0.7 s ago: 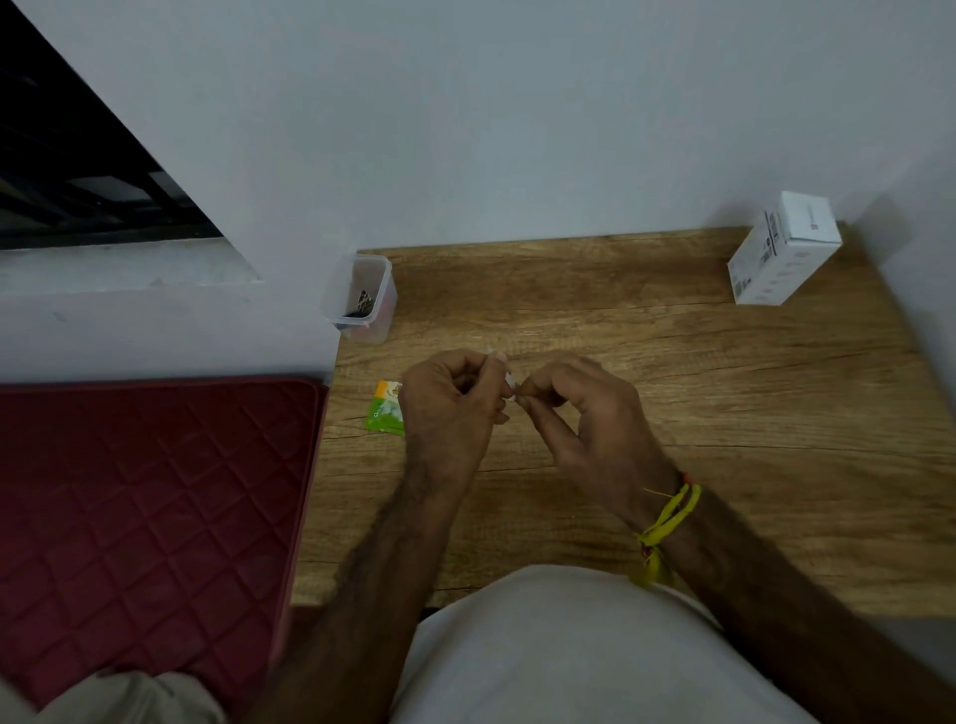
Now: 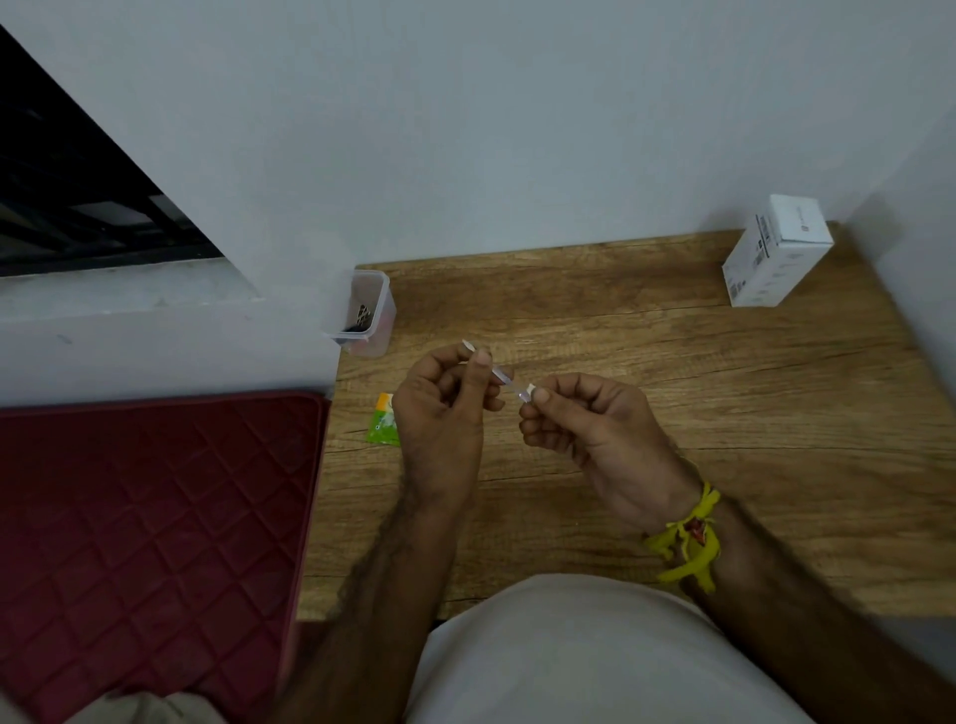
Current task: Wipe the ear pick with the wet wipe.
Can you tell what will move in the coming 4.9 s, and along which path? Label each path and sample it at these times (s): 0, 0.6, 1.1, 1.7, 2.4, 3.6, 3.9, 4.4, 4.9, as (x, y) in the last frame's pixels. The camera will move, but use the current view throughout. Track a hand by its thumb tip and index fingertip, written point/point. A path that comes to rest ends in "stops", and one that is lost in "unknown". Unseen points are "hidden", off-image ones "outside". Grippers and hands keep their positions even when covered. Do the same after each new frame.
metal ear pick: (496, 372) (497, 380) (516, 389) (520, 390) (479, 420) hidden hidden hidden hidden
small white wet wipe: (527, 393) (527, 398) (524, 386) (525, 379) (519, 381) (456, 342) (456, 342) (480, 358) (520, 408)
green and orange wipe sachet: (384, 419) (384, 419) (384, 419) (384, 419) (384, 419) (384, 419) (384, 419) (394, 412) (444, 441)
left hand: (479, 355)/(478, 355) (480, 361)/(478, 358) (504, 373)/(505, 371) (517, 387)/(512, 372) (466, 407)/(464, 403) (346, 300)/(322, 289) (352, 310)/(330, 309) (421, 413)/(376, 398) (440, 432)/(435, 398)
right hand: (534, 396)/(527, 396) (526, 400)/(517, 401) (524, 390)/(514, 394) (530, 389)/(520, 388) (520, 384)/(515, 391) (456, 344)/(464, 348) (457, 344)/(459, 348) (483, 361)/(483, 367) (520, 407)/(518, 414)

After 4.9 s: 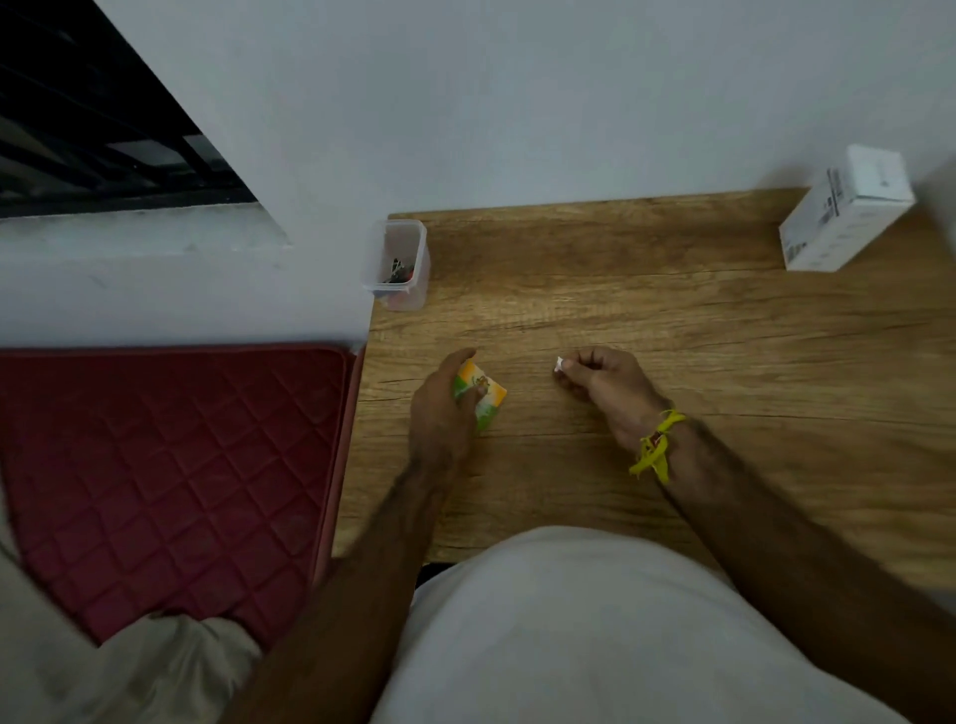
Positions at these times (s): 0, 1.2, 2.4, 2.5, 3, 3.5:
small white wet wipe: (559, 364) (587, 359) hidden hidden hidden hidden
green and orange wipe sachet: (481, 393) (581, 400) (587, 386) (590, 368) (601, 357) (667, 437)
left hand: (477, 385)/(472, 350) (558, 366)/(577, 367) (566, 338)/(587, 328) (565, 336)/(579, 315) (569, 339)/(564, 317) (619, 422)/(621, 402)
right hand: (559, 364)/(557, 370) (595, 357)/(591, 365) (584, 358)/(590, 384) (595, 343)/(590, 363) (597, 344)/(609, 323) (674, 422)/(686, 426)

